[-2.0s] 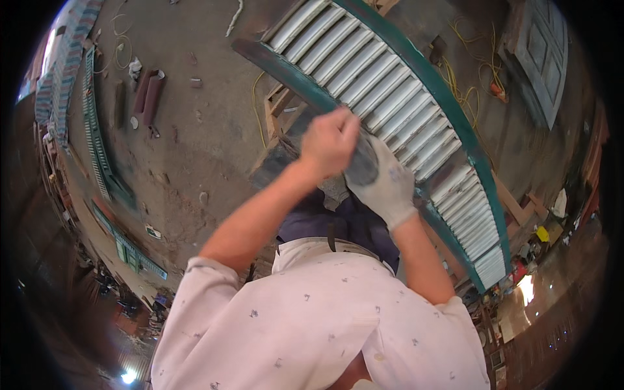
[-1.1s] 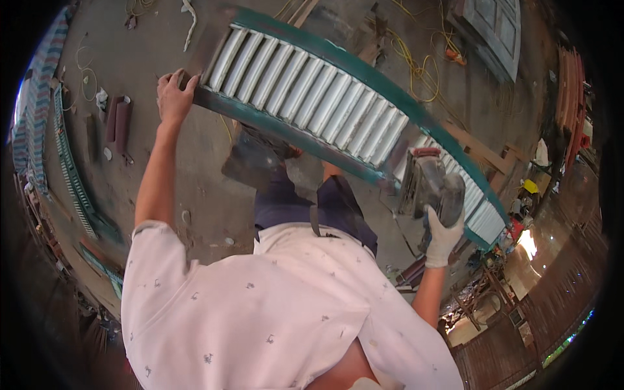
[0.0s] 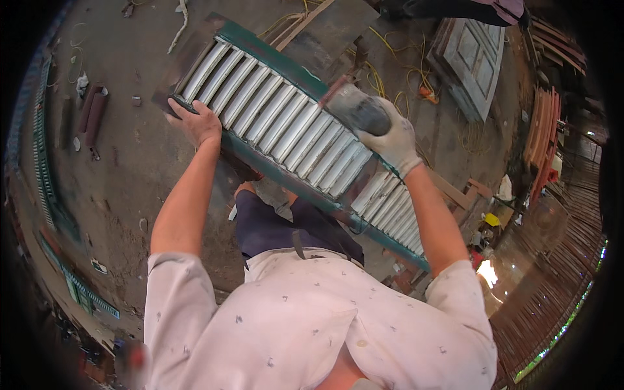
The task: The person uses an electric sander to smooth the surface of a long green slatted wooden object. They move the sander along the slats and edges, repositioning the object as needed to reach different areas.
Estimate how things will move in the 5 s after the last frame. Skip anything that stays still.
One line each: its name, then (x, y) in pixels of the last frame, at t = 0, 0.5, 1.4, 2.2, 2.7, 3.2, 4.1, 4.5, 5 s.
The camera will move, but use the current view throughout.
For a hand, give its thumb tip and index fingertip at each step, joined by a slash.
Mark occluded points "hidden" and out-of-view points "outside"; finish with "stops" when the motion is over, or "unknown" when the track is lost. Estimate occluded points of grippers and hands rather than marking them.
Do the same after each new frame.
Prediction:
electric sander: (355, 109) (334, 82) (254, 27) (289, 51) (242, 20) (214, 7) (265, 31) (366, 111) (325, 74)
long green slatted wooden shutter: (314, 141) (305, 142) (282, 123) (270, 119) (277, 122) (280, 126) (299, 137) (308, 144) (317, 149)
left hand: (195, 100)/(168, 101) (193, 99)/(164, 100) (200, 109)/(164, 117) (203, 107)/(166, 115) (199, 106)/(165, 116) (200, 104)/(167, 115) (198, 105)/(165, 115) stops
right hand: (358, 130)/(373, 97) (337, 103)/(350, 71) (250, 43)/(266, 16) (287, 63)/(294, 33) (239, 33)/(257, 8) (211, 17)/outside (265, 44)/(277, 18) (371, 132)/(381, 101) (327, 94)/(338, 57)

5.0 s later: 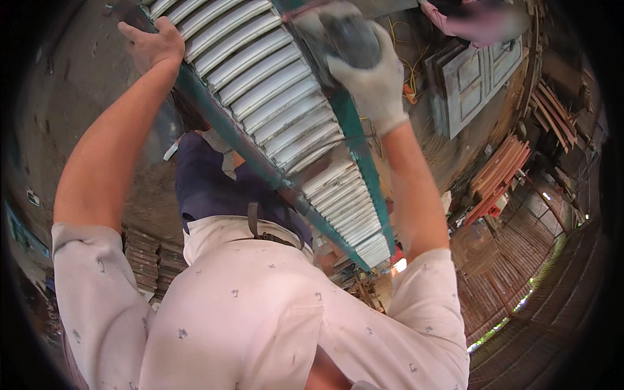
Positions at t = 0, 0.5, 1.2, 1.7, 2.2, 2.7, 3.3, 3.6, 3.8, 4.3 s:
electric sander: (338, 39) (375, 147) (370, 137) (332, 51) (355, 89) (327, 31) outside (324, 13) (357, 101) (340, 53)
long green slatted wooden shutter: (288, 117) (290, 121) (284, 117) (281, 109) (279, 103) (271, 90) (266, 94) (285, 111) stops
right hand: (331, 63)/(362, 28) (371, 166)/(392, 139) (367, 163)/(389, 135) (327, 80)/(358, 48) (350, 119)/(380, 89) (321, 60)/(356, 29) outside (318, 46)/(347, 15) (352, 131)/(376, 100) (332, 81)/(360, 49)

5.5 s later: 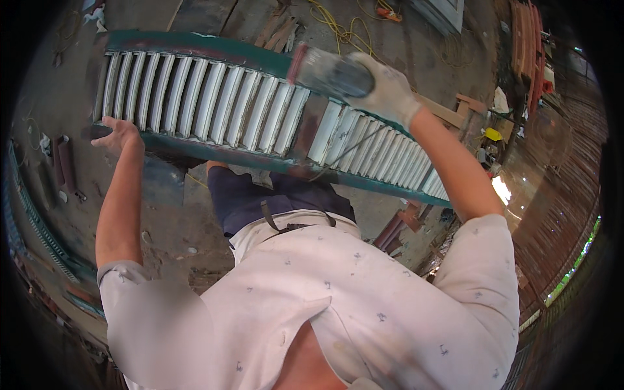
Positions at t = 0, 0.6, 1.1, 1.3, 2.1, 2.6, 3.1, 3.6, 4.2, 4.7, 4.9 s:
electric sander: (331, 74) (302, 64) (175, 28) (129, 26) (156, 25) (93, 49) (260, 36) (155, 22) (202, 17) (229, 27) (310, 57)
long green slatted wooden shutter: hidden (270, 113) (264, 109) (251, 107) (250, 95) (251, 101) (259, 104) (266, 106) stops
right hand: (347, 98)/(348, 59) (317, 87)/(321, 50) (183, 46)/(189, 8) (134, 42)/(144, 6) (158, 39)/(164, 1) (89, 43)/(96, 14) (264, 57)/(272, 16) (165, 34)/outside (205, 37)/outside (240, 48)/(244, 6) (323, 82)/(328, 42)

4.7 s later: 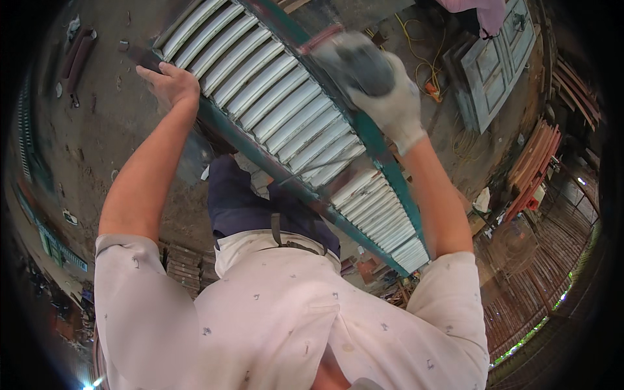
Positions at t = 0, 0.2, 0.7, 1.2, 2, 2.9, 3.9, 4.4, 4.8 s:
electric sander: (353, 64) (385, 127) (404, 152) (407, 162) (351, 64) (371, 106) (303, 35) (394, 155) (395, 164)
long green slatted wooden shutter: (310, 132) (308, 128) (313, 133) (328, 156) stops
left hand: (163, 63)/(137, 71) (164, 63)/(138, 71) (160, 59)/(137, 65) (430, 166)/(425, 160) (371, 41)/(365, 43) (397, 96)/(391, 96) outside (420, 164)/(418, 159) (414, 192)/(415, 165)
right hand: (351, 91)/(375, 56) (384, 152)/(405, 124) (404, 173)/(422, 150) (398, 182)/(419, 160) (340, 87)/(363, 70) (366, 131)/(386, 105) (312, 38)/(334, 23) (407, 177)/(413, 152) (411, 180)/(414, 155)

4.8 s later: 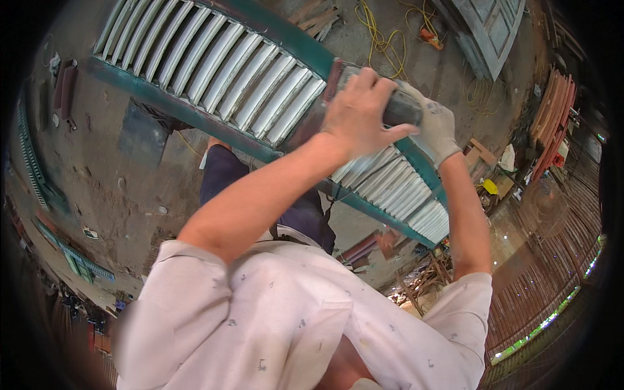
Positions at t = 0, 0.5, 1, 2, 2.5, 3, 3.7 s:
electric sander: (375, 97) (373, 103) (379, 95) (344, 129) (287, 186) (314, 163) (249, 213)
left hand: (406, 127)/(396, 89) (390, 134)/(389, 90) (405, 125)/(388, 92) (361, 164)/(338, 117) (302, 213)/(281, 181) (332, 192)/(311, 154) (244, 217)/(237, 207)
right hand: (407, 119)/(402, 86) (408, 114)/(399, 81) (412, 92)/(397, 67) (365, 106)/(343, 92) (317, 169)/(296, 155) (341, 138)/(320, 122) (270, 229)/(264, 192)

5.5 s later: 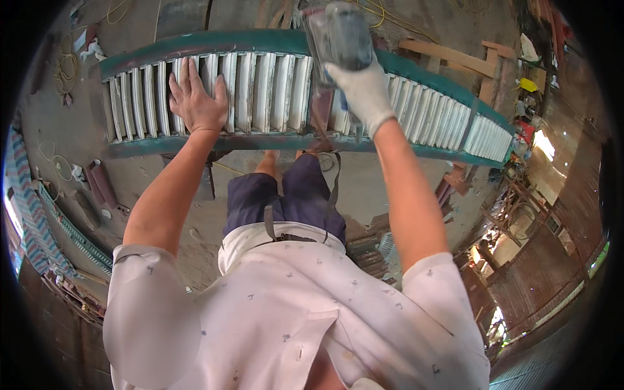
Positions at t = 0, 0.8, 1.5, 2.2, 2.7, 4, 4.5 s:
electric sander: (339, 41) (334, 10) (342, 125) (336, 66) (330, 74) (342, 14) outside
long green slatted wooden shutter: (297, 95) (293, 93) (298, 95) (354, 96) (414, 104) stops
left hand: (220, 79)/(192, 60) (225, 79)/(195, 58) (220, 79)/(190, 60) (227, 62)/(196, 48) (339, 41)/(338, 38) outside outside
right hand: (328, 66)/(351, 48) (321, 29)/(336, 29) (328, 154)/(341, 147) (314, 105)/(356, 89) (310, 105)/(350, 83) (316, 37)/(350, 32) (315, 15)/(350, 13)

